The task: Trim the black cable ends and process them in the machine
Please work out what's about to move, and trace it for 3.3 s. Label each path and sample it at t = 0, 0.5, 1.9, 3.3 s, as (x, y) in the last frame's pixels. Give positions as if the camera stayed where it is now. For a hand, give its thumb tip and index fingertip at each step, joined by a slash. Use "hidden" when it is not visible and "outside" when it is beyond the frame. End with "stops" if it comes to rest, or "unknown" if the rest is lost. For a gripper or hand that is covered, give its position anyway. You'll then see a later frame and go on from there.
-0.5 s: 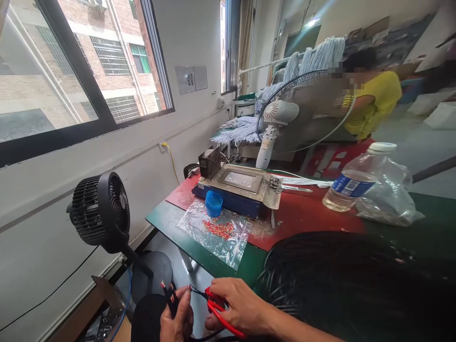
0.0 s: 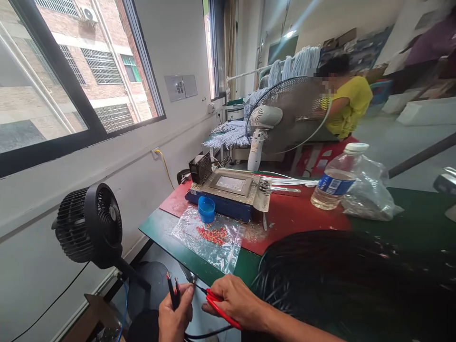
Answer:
red-handled scissors: (213, 299) (216, 284) (215, 303) (219, 282)
bunch of black cables: (175, 296) (185, 310) (185, 313) (189, 315)
left hand: (192, 285)/(192, 286) (201, 300)/(204, 297) (201, 302)/(203, 312) (203, 302)/(208, 304)
right hand: (206, 307)/(226, 311) (206, 283)/(213, 308) (203, 312)/(213, 324) (211, 277)/(204, 299)

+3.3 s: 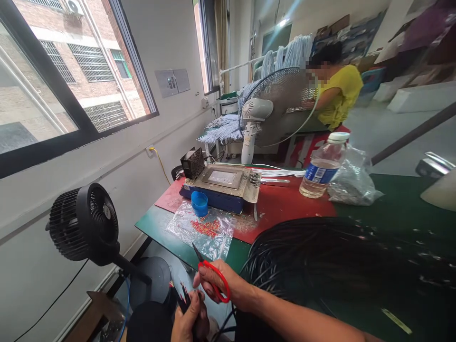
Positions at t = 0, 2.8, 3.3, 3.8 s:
red-handled scissors: (209, 271) (204, 193) (206, 190) (238, 152)
single black cable: hidden (208, 242) (210, 239) (242, 208)
right hand: (201, 266)/(195, 287) (200, 193)/(207, 198) (201, 189)/(208, 194) (230, 155)/(235, 160)

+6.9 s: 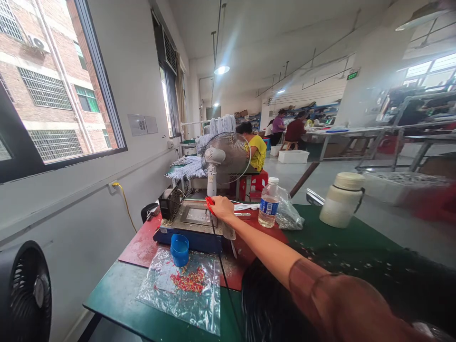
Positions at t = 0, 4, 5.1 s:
red-handled scissors: (209, 201) (248, 299) outside
left hand: (157, 219)/(166, 217) outside outside
right hand: (205, 204)/(210, 207) (229, 331)/(226, 326) outside

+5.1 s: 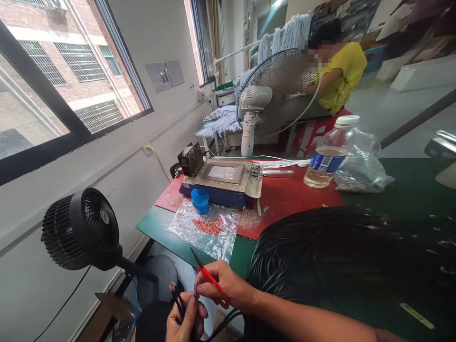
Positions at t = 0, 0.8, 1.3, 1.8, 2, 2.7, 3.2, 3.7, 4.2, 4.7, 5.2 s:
red-handled scissors: (207, 276) (202, 303) (203, 304) (207, 283) (206, 286) (211, 292) (209, 289) (208, 293) (209, 291) (209, 292) (208, 283)
bunch of black cables: (180, 304) (162, 315) (168, 309) (183, 306) (184, 307) (185, 309) (183, 306) (182, 307) (184, 305) (184, 305) (180, 304)
left hand: (193, 296)/(199, 304) (175, 294)/(177, 291) (182, 292)/(179, 289) (195, 301)/(196, 295) (196, 301)/(197, 295) (198, 308)/(201, 310) (197, 301)/(199, 305) (195, 304)/(200, 306) (197, 302)/(199, 304) (198, 303)/(201, 311) (193, 297)/(196, 301)
right hand: (197, 290)/(197, 294) (196, 325)/(210, 312) (199, 312)/(218, 312) (196, 287)/(211, 305) (195, 295)/(211, 307) (201, 304)/(213, 325) (196, 294)/(209, 319) (197, 297)/(214, 324) (196, 297)/(211, 321) (195, 296)/(213, 321) (196, 285)/(209, 312)

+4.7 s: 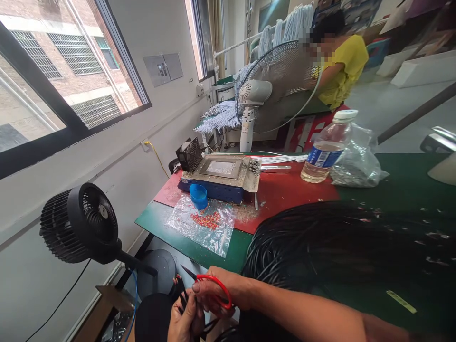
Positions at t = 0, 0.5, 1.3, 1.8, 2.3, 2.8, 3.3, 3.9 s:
red-handled scissors: (206, 282) (205, 274) (204, 276) (204, 277) (203, 279) (204, 272) (203, 270) (195, 307)
left hand: (195, 293)/(198, 301) (190, 288)/(194, 291) (188, 288)/(192, 299) (190, 290)/(194, 294) (190, 289)/(190, 285) (190, 288)/(191, 285) (192, 290)/(199, 306) (187, 290)/(189, 285)
right hand: (193, 286)/(209, 310) (193, 276)/(205, 301) (193, 277)/(203, 299) (193, 279)/(205, 301) (194, 293)/(204, 303) (193, 275)/(202, 292) (195, 293)/(193, 285) (194, 318)/(199, 316)

